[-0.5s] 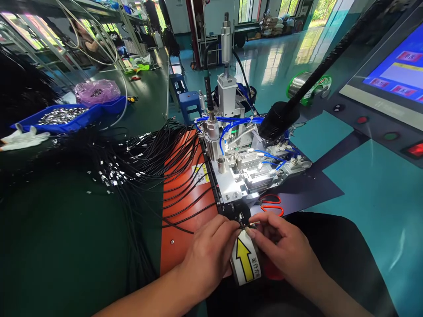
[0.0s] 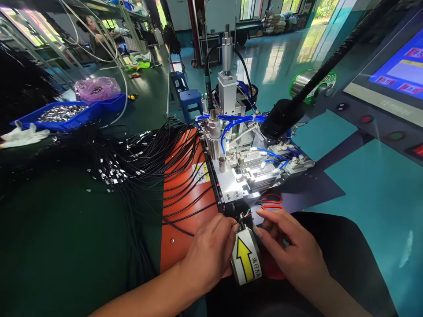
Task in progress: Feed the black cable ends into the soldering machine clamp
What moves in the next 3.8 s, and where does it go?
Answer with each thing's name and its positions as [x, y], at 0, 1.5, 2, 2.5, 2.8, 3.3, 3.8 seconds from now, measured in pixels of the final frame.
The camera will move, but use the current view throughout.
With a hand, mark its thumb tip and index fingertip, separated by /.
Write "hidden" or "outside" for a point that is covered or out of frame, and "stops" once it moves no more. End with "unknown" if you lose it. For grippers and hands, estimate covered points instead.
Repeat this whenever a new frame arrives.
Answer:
left hand: [233, 229]/[236, 233] [233, 228]/[235, 237] [238, 231]/[237, 241] [238, 236]/[233, 250] [237, 234]/[234, 247] [236, 239]/[236, 250] [236, 233]/[237, 243]
right hand: [260, 228]/[256, 214] [255, 221]/[252, 224] [252, 229]/[250, 234] [251, 225]/[248, 233] [261, 222]/[255, 222] [251, 227]/[252, 238] [255, 213]/[256, 227]

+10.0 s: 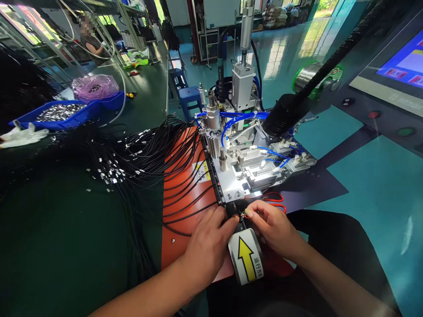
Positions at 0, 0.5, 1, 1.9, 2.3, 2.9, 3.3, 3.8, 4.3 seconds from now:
left hand: [231, 229]/[240, 223] [229, 229]/[239, 224] [230, 228]/[240, 222] [233, 229]/[241, 223] [232, 228]/[241, 222] [227, 231]/[237, 221] [226, 231]/[233, 226] [223, 228]/[232, 230] [223, 232]/[231, 231]

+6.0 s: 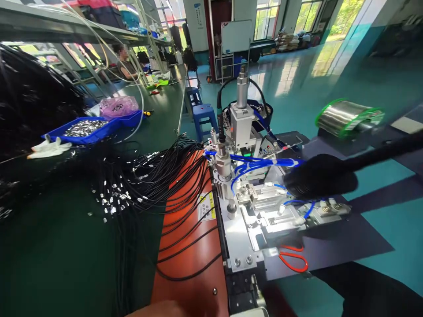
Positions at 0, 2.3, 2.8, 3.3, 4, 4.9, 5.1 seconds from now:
small bunch of black cables: hidden outside outside outside outside [173, 285] [171, 290]

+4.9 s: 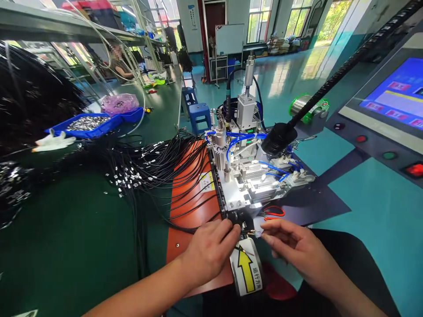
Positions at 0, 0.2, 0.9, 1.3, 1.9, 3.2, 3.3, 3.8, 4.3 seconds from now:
left hand: [233, 240]/[241, 230] [235, 245]/[241, 239] [231, 243]/[240, 234] [236, 242]/[240, 236] [233, 241]/[239, 238] [235, 241]/[238, 245] stops
right hand: [264, 235]/[260, 230] [263, 239]/[258, 230] [264, 233]/[260, 227] [262, 238]/[254, 223] [256, 233]/[254, 236] [251, 231]/[249, 225] [251, 232]/[249, 226] [253, 234]/[249, 228] [257, 219]/[251, 223]

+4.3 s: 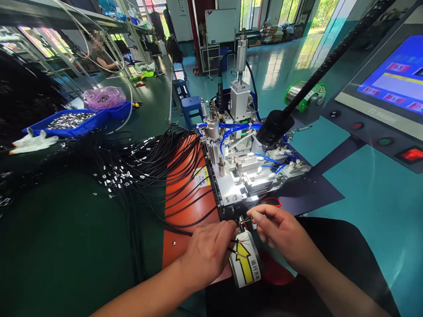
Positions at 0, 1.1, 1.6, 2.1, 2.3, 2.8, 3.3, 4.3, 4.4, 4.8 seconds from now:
left hand: [230, 236]/[235, 239] [231, 235]/[236, 231] [223, 235]/[236, 223] [224, 235]/[235, 224] [224, 234]/[236, 224] [225, 232]/[235, 224] [228, 233]/[235, 225] stops
right hand: [254, 213]/[248, 217] [247, 214]/[251, 228] [246, 212]/[248, 224] [246, 212]/[247, 225] [246, 213]/[248, 225] [245, 213]/[247, 225] [246, 213]/[247, 224] [246, 221]/[246, 230] [246, 219]/[247, 229] [249, 216]/[243, 214]

